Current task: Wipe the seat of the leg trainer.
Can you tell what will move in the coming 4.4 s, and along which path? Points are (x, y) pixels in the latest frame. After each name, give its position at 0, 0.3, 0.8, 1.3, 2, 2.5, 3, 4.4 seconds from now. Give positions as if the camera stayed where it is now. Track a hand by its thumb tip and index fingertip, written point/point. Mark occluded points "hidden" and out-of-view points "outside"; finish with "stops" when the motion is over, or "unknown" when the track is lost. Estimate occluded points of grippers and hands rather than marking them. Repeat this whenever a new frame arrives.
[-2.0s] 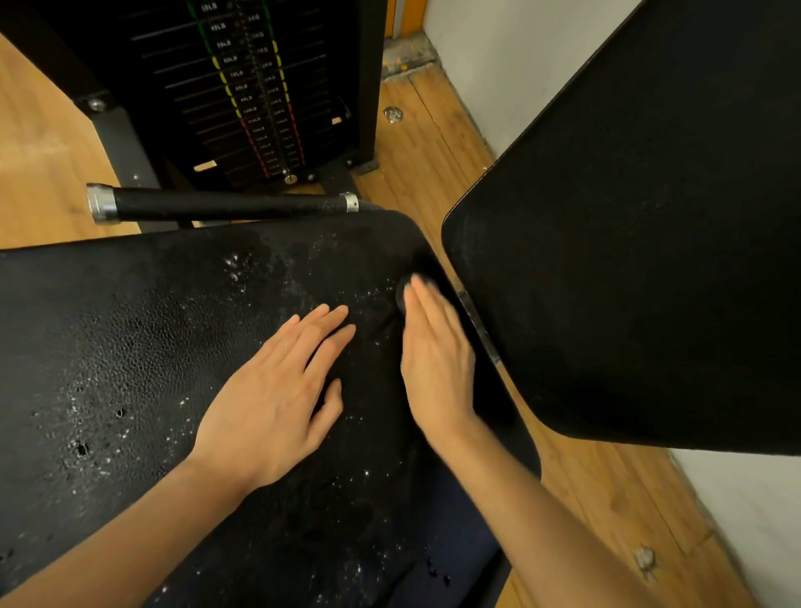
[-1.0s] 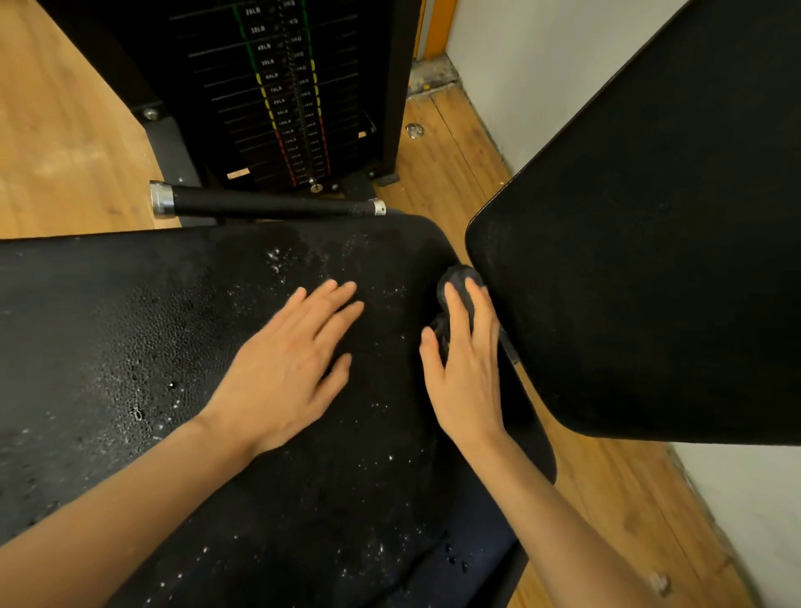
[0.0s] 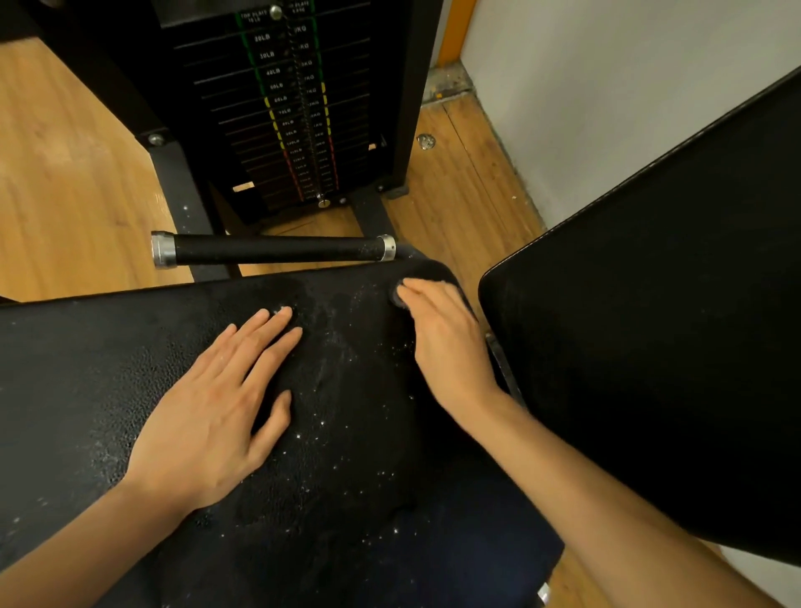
small dark gray cloth: (399, 296) (433, 289) (445, 340) (426, 313) (341, 276) (347, 255) (341, 323) (389, 344)
right hand: (421, 322)/(407, 287) (440, 302)/(442, 252) (432, 345)/(438, 344) (429, 337)/(422, 299) (352, 289)/(348, 261) (353, 260)/(353, 239) (342, 363)/(337, 328) (391, 374)/(384, 348)

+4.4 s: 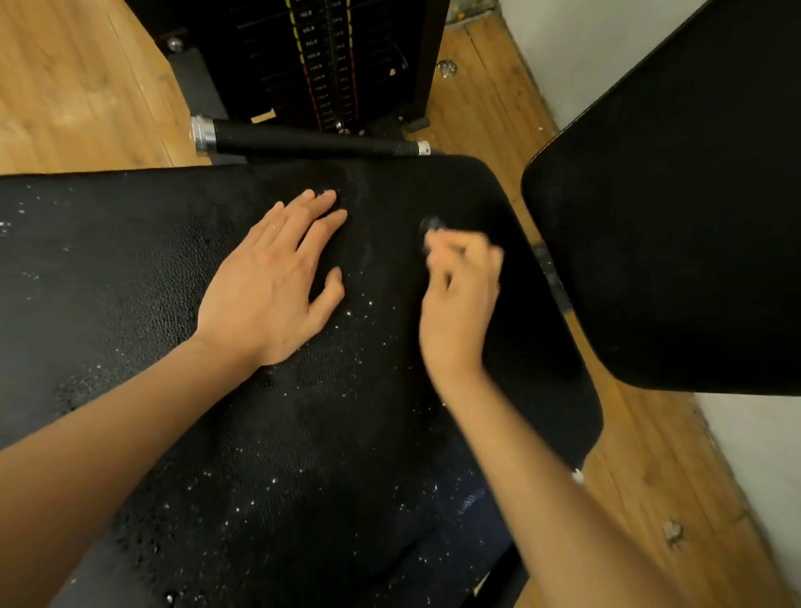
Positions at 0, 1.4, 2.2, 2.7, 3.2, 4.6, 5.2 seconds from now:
small dark gray cloth: (433, 231) (486, 293) (504, 346) (449, 431) (436, 484) (413, 546) (405, 463)
left hand: (341, 267)/(335, 211) (325, 374)/(313, 304) (323, 375)/(311, 304) (323, 382)/(320, 314) (337, 544)/(342, 456) (338, 536)/(342, 454) (342, 537)/(344, 455)
right hand: (435, 261)/(428, 237) (489, 311)/(486, 286) (511, 369)/(514, 340) (457, 467)/(454, 427) (465, 501)/(449, 470) (424, 575)/(411, 547) (420, 473)/(406, 447)

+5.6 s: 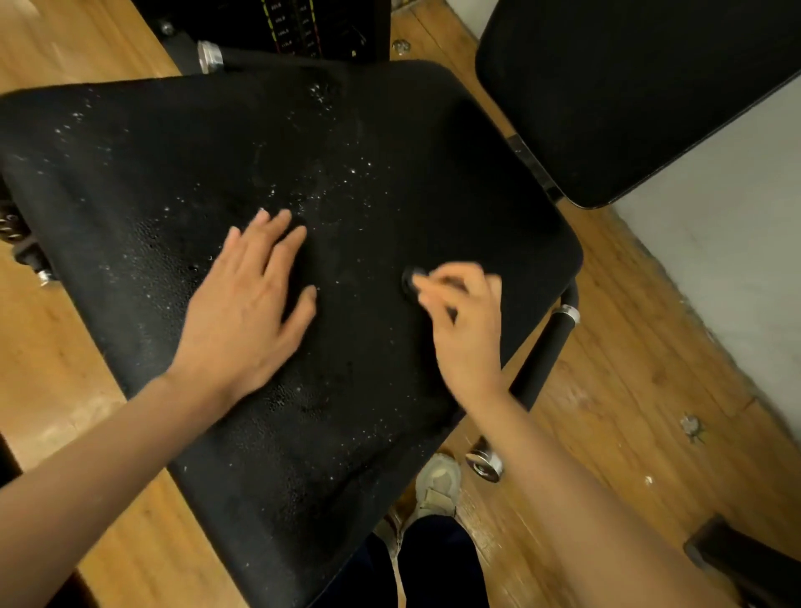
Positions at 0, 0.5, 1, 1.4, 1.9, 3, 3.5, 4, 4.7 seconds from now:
small dark gray cloth: (416, 283) (393, 230) (402, 288) (437, 170) (396, 184) (400, 141) (398, 144) (358, 131) (360, 95)
left hand: (313, 287)/(295, 230) (298, 282)/(283, 230) (298, 282)/(284, 230) (299, 281)/(287, 229) (300, 284)/(284, 231) (246, 230)/(227, 176) (221, 206)/(193, 157) stops
right hand: (423, 293)/(414, 271) (393, 230)/(393, 215) (387, 284)/(382, 280) (422, 171)/(418, 164) (383, 170)/(380, 183) (394, 128)/(392, 129) (389, 140)/(383, 140) (352, 126)/(345, 132) (358, 93)/(349, 95)

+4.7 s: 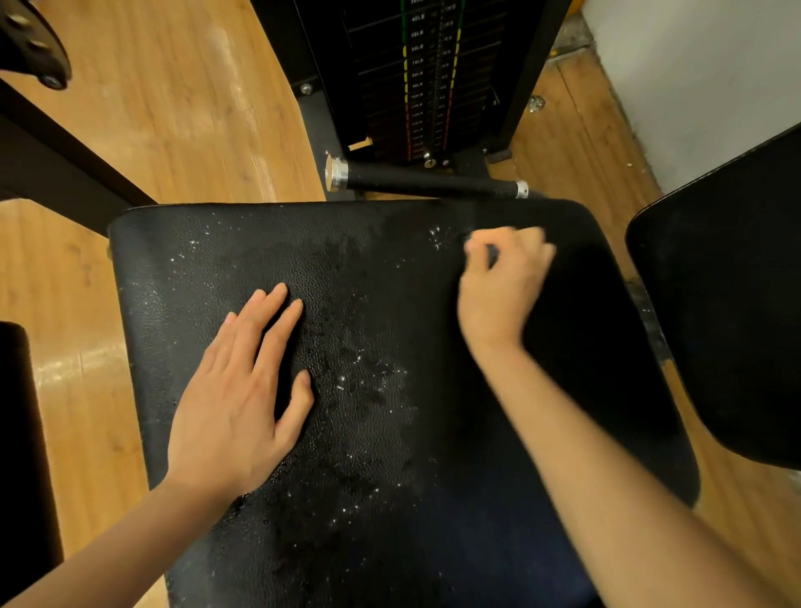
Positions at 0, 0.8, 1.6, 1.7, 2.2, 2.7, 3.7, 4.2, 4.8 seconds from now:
small dark gray cloth: (483, 249) (409, 229) (422, 262) (408, 214) (365, 192) (361, 264) (308, 194) (301, 243) (437, 262)
left hand: (304, 369)/(293, 304) (305, 368)/(292, 303) (306, 369)/(294, 304) (306, 366)/(295, 302) (308, 367)/(295, 303) (306, 368)/(293, 301) (308, 364)/(285, 296) (252, 425)/(216, 355) (249, 427)/(215, 360)
right hand: (481, 246)/(470, 247) (412, 222)/(402, 224) (419, 272)/(412, 252) (409, 210)/(404, 208) (371, 185)/(362, 184) (359, 266)/(351, 266) (302, 182)/(296, 187) (289, 241)/(279, 248) (435, 260)/(429, 246)

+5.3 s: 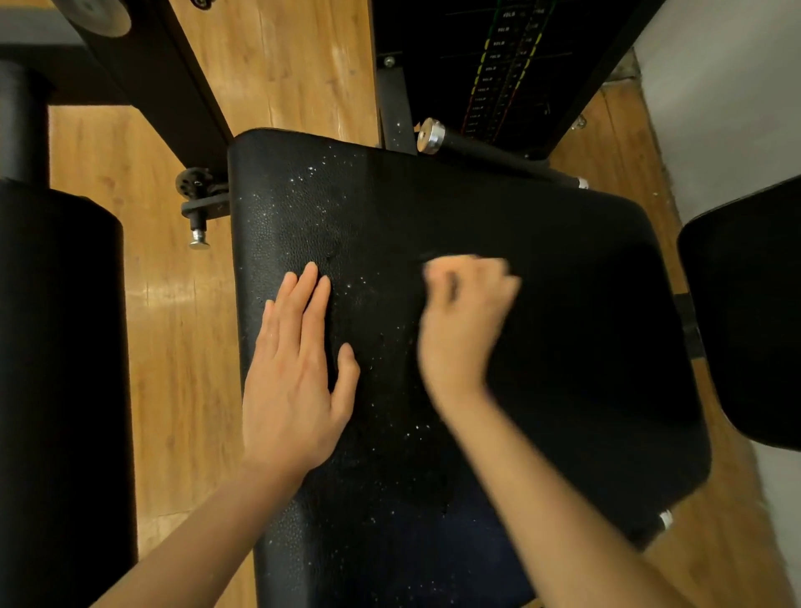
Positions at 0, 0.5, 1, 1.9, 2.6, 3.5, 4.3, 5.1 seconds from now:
small dark gray cloth: (442, 276) (398, 341) (494, 332) (499, 391) (540, 443) (434, 509) (523, 515) (400, 390)
left hand: (345, 340)/(320, 277) (341, 338)/(317, 277) (343, 336)/(318, 273) (341, 334)/(316, 275) (363, 515)/(341, 436) (359, 510)/(338, 438) (360, 511)/(339, 438) (349, 510)/(341, 437)
right hand: (443, 276)/(438, 274) (388, 346)/(383, 343) (490, 322)/(481, 314) (500, 397)/(498, 391) (540, 436)/(530, 430) (437, 508)/(428, 505) (520, 519)/(511, 510) (404, 388)/(401, 383)

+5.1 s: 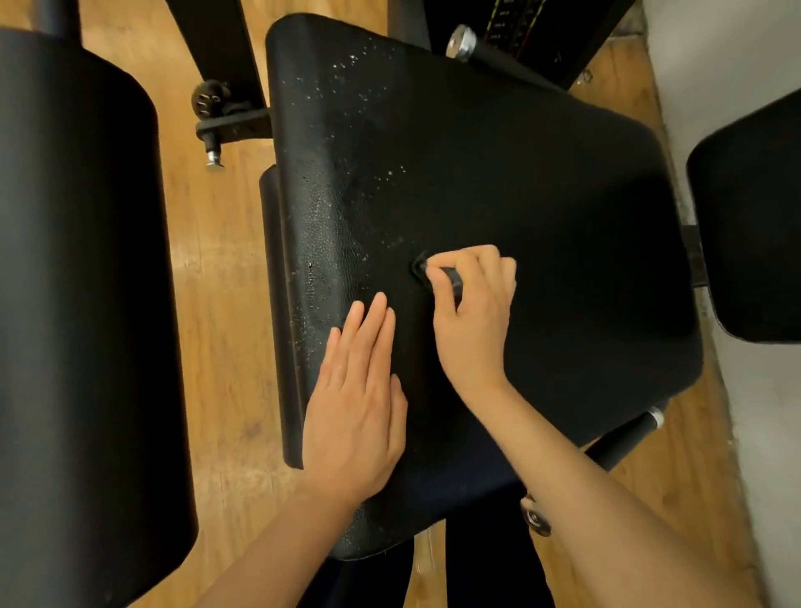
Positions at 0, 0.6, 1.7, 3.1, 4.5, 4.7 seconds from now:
small dark gray cloth: (436, 272) (404, 221) (391, 36) (362, 17) (317, 58) (307, 74)
left hand: (391, 371)/(384, 307) (337, 209)/(317, 152) (341, 199)/(322, 144) (343, 194)/(321, 143) (328, 225)/(283, 194) (328, 263)/(286, 246)
right hand: (440, 269)/(436, 267) (409, 218)/(395, 218) (390, 33)/(380, 27) (358, 10)/(346, 2) (308, 53)/(294, 54) (304, 79)/(288, 72)

